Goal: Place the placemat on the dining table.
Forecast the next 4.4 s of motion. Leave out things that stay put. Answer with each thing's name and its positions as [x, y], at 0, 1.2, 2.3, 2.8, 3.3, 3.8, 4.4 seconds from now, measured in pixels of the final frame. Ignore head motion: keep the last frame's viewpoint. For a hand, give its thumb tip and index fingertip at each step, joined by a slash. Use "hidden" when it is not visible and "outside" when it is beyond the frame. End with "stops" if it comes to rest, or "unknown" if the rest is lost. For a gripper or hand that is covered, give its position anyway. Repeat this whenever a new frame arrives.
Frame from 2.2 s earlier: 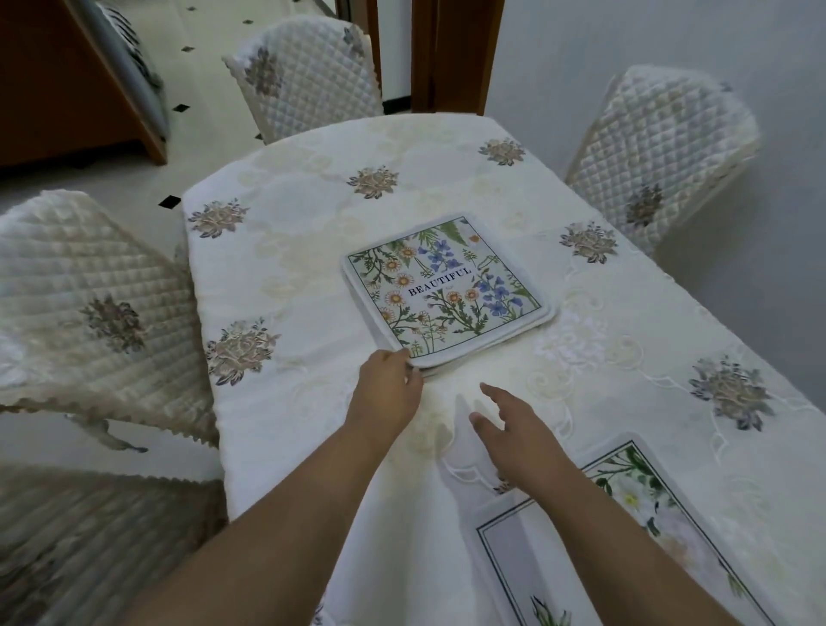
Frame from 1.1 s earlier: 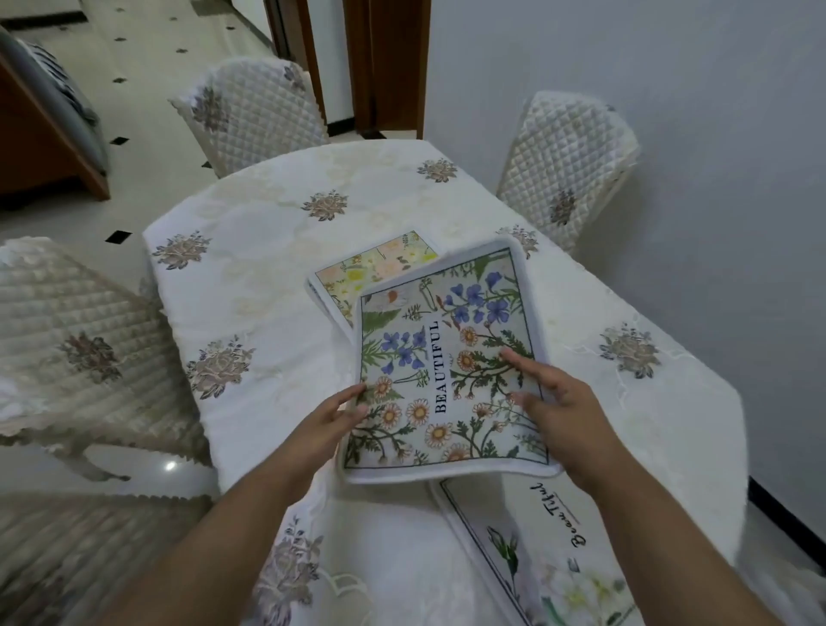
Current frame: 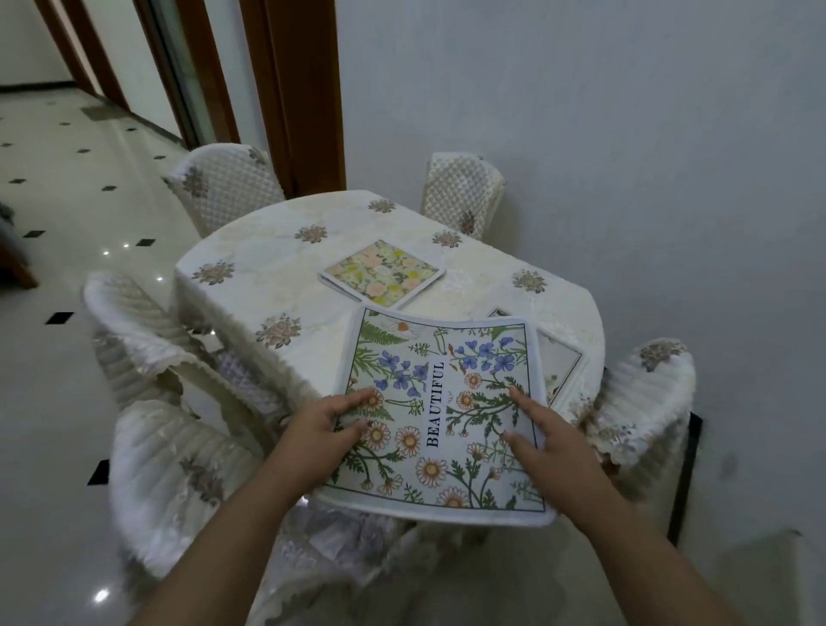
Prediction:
daisy and blue wildflower placemat: [439, 408] [289, 428] [366, 361] [369, 355] [369, 359] [368, 357] [373, 364]
left hand: [367, 423]/[376, 389] [215, 412]/[238, 387] [328, 344]/[341, 335] [332, 340]/[345, 330] [336, 345]/[346, 324] [340, 353]/[353, 333] [364, 335]/[375, 319]
right hand: [506, 431]/[511, 386] [324, 473]/[356, 435] [382, 384]/[404, 371] [385, 377]/[406, 364] [386, 383]/[408, 375] [370, 376]/[400, 366] [402, 353]/[433, 350]

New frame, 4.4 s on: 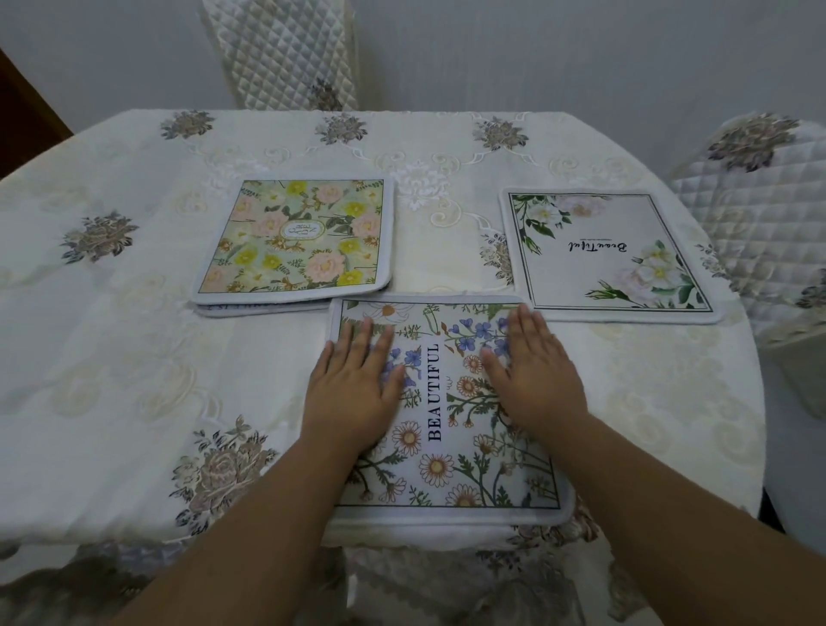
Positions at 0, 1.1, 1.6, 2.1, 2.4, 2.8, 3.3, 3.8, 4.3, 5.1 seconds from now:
yellow-green floral placemat: [299, 236] [299, 236] [299, 236] [299, 236] [299, 236] [299, 236] [299, 236] [297, 236] [311, 248] [112, 321]
left hand: [400, 363]/[386, 320] [366, 387]/[343, 342] [288, 563]/[291, 473] unknown
right hand: [488, 349]/[518, 309] [490, 358]/[524, 321] [490, 572]/[518, 476] unknown

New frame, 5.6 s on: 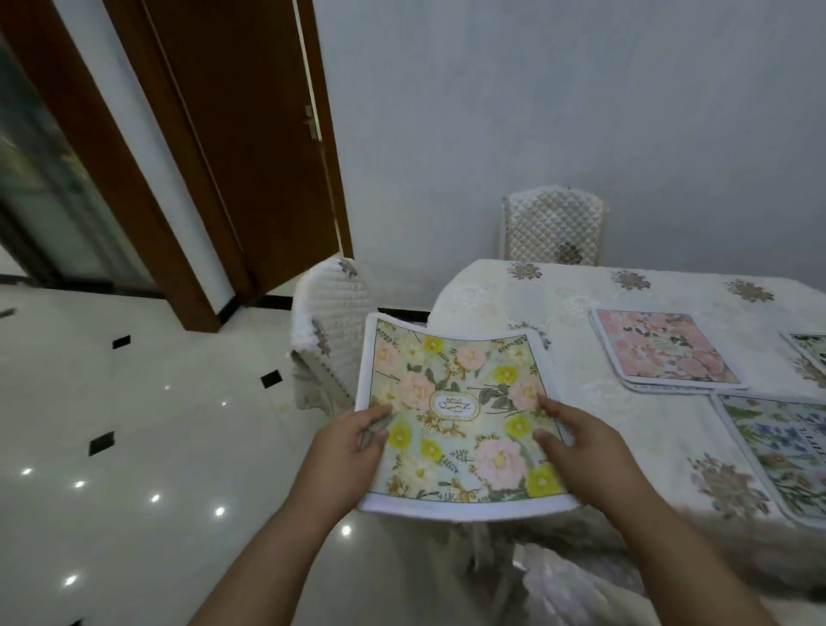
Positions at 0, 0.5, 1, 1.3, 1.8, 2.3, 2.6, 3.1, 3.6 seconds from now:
yellow-green floral placemat: [456, 414] [362, 440] [369, 373] [407, 358] [443, 368] [470, 360] [492, 351] [493, 366] [490, 363]
left hand: [385, 427]/[391, 402] [250, 461]/[264, 431] [289, 346]/[303, 327] [331, 317]/[346, 304] [380, 304]/[399, 299] [427, 295]/[443, 297] [449, 292]/[463, 292] [453, 320]/[463, 308] [460, 342]/[475, 334]
right hand: [536, 429]/[537, 395] [408, 447]/[414, 413] [403, 374]/[414, 354] [426, 353]/[442, 337] [433, 352]/[454, 344] [461, 345]/[482, 346] [486, 336]/[505, 336] [453, 358]/[482, 352] [458, 339]/[474, 334]

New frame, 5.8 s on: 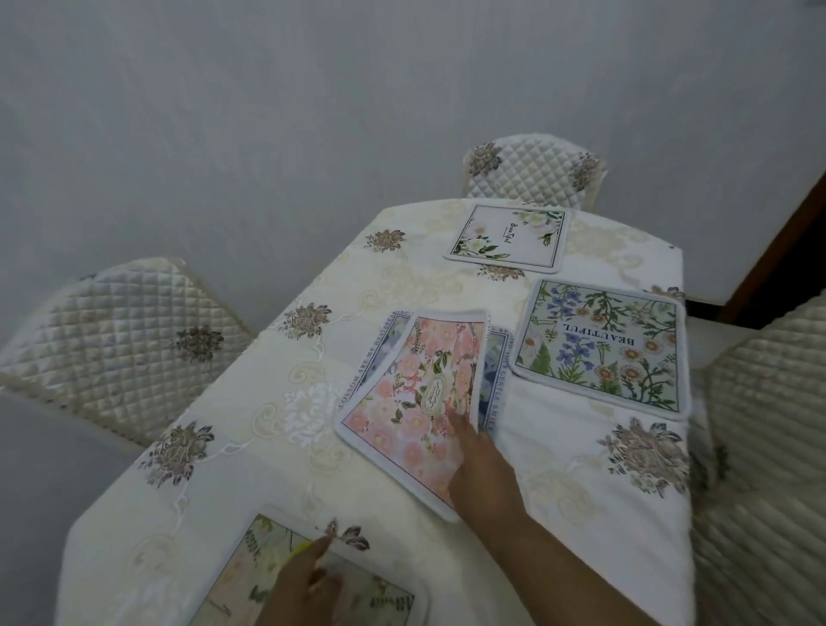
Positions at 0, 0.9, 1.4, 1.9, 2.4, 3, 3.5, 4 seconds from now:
pink floral placemat: [423, 394] outside hidden hidden hidden hidden outside outside
left hand: [337, 563]/[336, 532] outside unknown
right hand: [470, 471]/[449, 409] outside unknown

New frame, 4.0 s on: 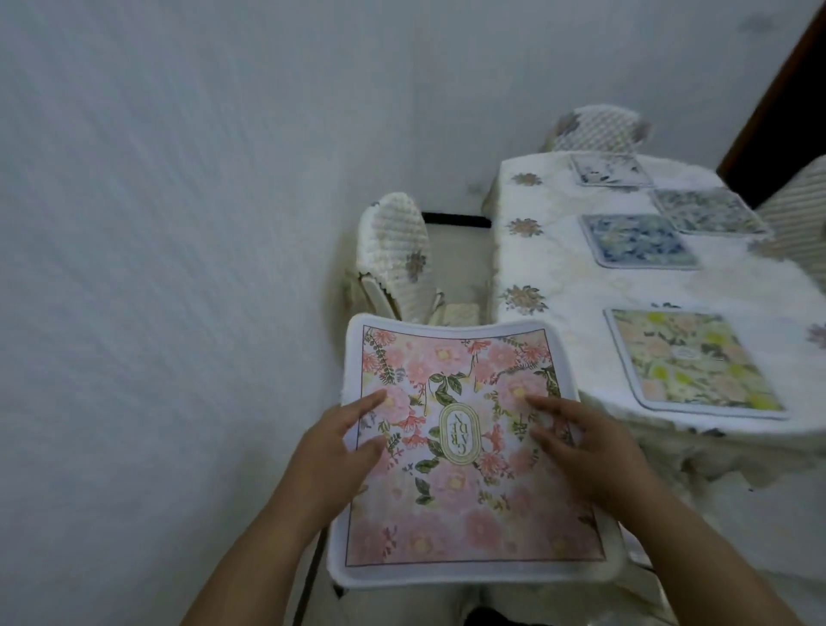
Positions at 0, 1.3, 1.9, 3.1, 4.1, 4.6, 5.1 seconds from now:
pink floral placemat: [461, 435] [550, 237] [553, 235] [557, 236] [566, 197] stops
blue floral placemat with lettered border: [636, 240] [636, 240] [636, 240] [632, 233] [608, 234] [616, 251] [655, 293]
left hand: [383, 431]/[387, 389] [504, 267]/[514, 249] [503, 262]/[510, 243] [531, 267]/[517, 245] [557, 203]/[558, 201] [587, 218]/[601, 204] [631, 237]/[653, 230]
right hand: [531, 429]/[527, 398] [600, 272]/[593, 259] [597, 270]/[589, 257] [612, 245]/[627, 246] [651, 256]/[647, 248] [672, 247]/[681, 237] [702, 307]/[729, 300]

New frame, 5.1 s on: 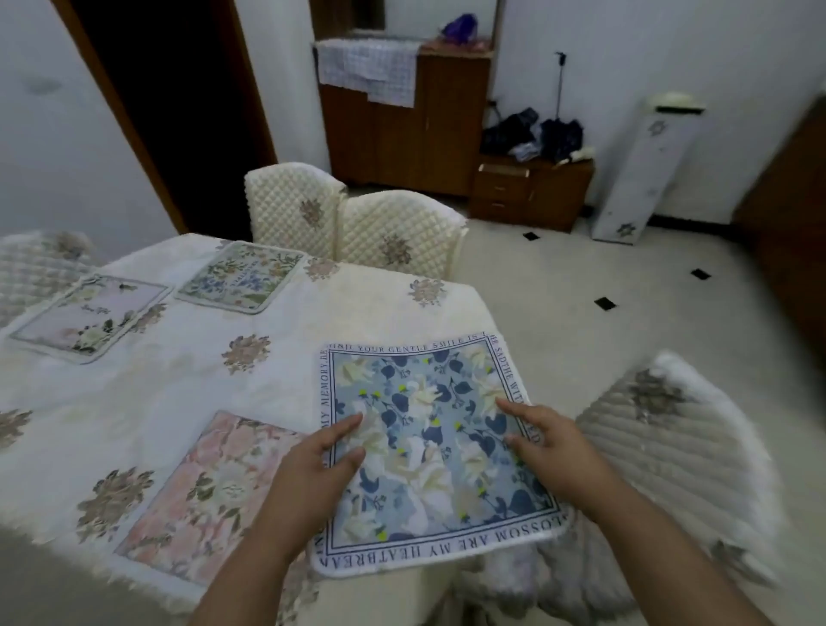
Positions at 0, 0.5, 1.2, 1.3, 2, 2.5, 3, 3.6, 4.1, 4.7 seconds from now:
blue floral placemat with lettered border: [429, 441] outside outside outside outside [679, 181] [560, 179] [476, 179] [446, 195] [376, 237]
left hand: [363, 445]/[364, 409] [718, 483]/[724, 450] outside outside [781, 234]/[780, 220] [662, 191]/[650, 182] [545, 196]/[539, 185] [481, 198]/[469, 193] [463, 216]/[453, 216] [407, 246]/[392, 256]
right hand: [505, 431]/[497, 398] outside outside outside outside [693, 172]/[679, 165] [566, 167]/[553, 164] [467, 171]/[454, 171] [421, 190]/[409, 194] [347, 229]/[336, 240]

